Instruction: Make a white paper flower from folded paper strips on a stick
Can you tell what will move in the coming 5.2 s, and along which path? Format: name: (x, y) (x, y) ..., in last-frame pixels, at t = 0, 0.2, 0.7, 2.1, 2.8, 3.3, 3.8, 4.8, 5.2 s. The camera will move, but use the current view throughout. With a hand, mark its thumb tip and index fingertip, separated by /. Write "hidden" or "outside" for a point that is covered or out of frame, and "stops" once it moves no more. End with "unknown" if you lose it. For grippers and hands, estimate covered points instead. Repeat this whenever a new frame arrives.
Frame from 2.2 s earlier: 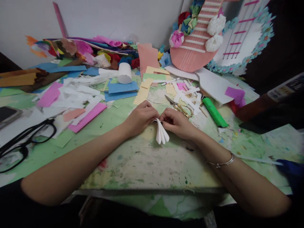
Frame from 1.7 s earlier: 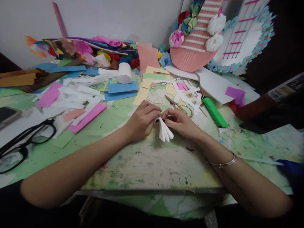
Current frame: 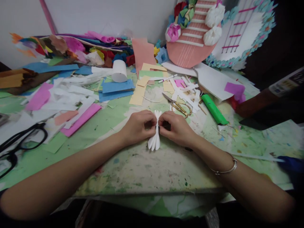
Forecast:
left hand: (155, 127)/(155, 129) (155, 128)/(155, 130) (151, 125)/(155, 128) (149, 123)/(151, 126) (155, 128)/(157, 128) (149, 120)/(152, 121) (154, 124)/(154, 126) (153, 121)/(154, 122) (155, 123)/(154, 124)
right hand: (160, 127)/(161, 129) (161, 128)/(161, 129) (165, 126)/(161, 128) (171, 124)/(164, 125) (169, 124)/(165, 125) (162, 122)/(165, 124) (158, 121)/(165, 124) (159, 120)/(160, 119) (155, 122)/(159, 121)

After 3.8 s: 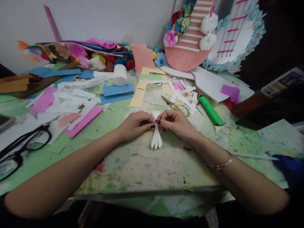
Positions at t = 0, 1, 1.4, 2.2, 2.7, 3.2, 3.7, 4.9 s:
white folded paper flower: (156, 129) (154, 126) (155, 129) (155, 129) (154, 129) (155, 128) (154, 128) (152, 124)
left hand: (154, 125)/(153, 127) (152, 122)/(153, 123) (155, 124)/(154, 125) (154, 124)/(155, 126) (155, 123)/(154, 122) (154, 121)/(154, 123) (155, 121)/(154, 123) (157, 119)/(153, 122)
right hand: (157, 122)/(164, 124) (158, 121)/(159, 120) (155, 123)/(158, 122) (155, 124)/(161, 118) (156, 125)/(157, 120) (160, 123)/(158, 122) stops

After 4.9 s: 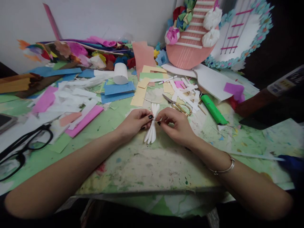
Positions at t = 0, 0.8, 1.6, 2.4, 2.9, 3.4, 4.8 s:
white folded paper flower: (153, 123) (155, 126) (156, 124) (158, 124) (158, 123) (158, 127) (154, 129)
left hand: (158, 118)/(154, 121) (157, 121)/(155, 121) (147, 117)/(147, 120) (145, 118)/(147, 121) (155, 120)/(152, 115) (158, 130)/(155, 118) (150, 127)/(155, 124)
right hand: (162, 123)/(158, 123) (158, 124)/(160, 125) (165, 124)/(166, 125) (165, 123)/(167, 126) (162, 121)/(162, 120) (162, 125)/(160, 124) (157, 128)/(153, 114)

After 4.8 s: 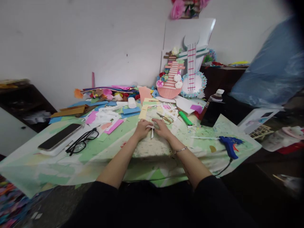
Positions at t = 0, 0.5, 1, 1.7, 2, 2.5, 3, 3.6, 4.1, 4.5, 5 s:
right hand: (154, 128)/(151, 121) (154, 128)/(152, 123) (154, 125)/(152, 124) (153, 125)/(152, 126) (154, 126)/(153, 127) (154, 126)/(153, 128) (155, 126)/(154, 128) (157, 125)/(154, 123) (154, 127)/(153, 124) (155, 127)/(154, 128) (154, 128)/(152, 124)

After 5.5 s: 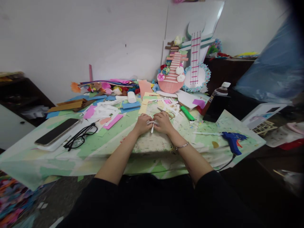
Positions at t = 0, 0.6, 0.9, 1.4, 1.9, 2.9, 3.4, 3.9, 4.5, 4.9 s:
right hand: (153, 125)/(153, 121) (153, 125)/(154, 125) (154, 124)/(153, 125) (153, 124)/(153, 125) (153, 123)/(153, 124) (205, 112)/(223, 110) (205, 112)/(221, 110) (215, 114)/(225, 112) (219, 117)/(220, 114) (217, 117)/(220, 113)

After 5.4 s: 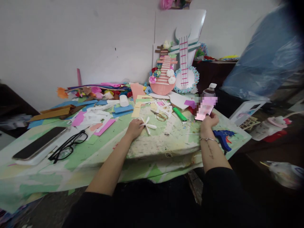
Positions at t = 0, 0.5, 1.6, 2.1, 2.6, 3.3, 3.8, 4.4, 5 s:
right hand: (207, 116)/(209, 112) (206, 116)/(209, 111) (207, 117)/(209, 113) (208, 117)/(211, 113) (206, 118)/(210, 112) (209, 115)/(210, 111) (212, 107)/(209, 108) (214, 107)/(209, 108) (215, 103)/(210, 107)

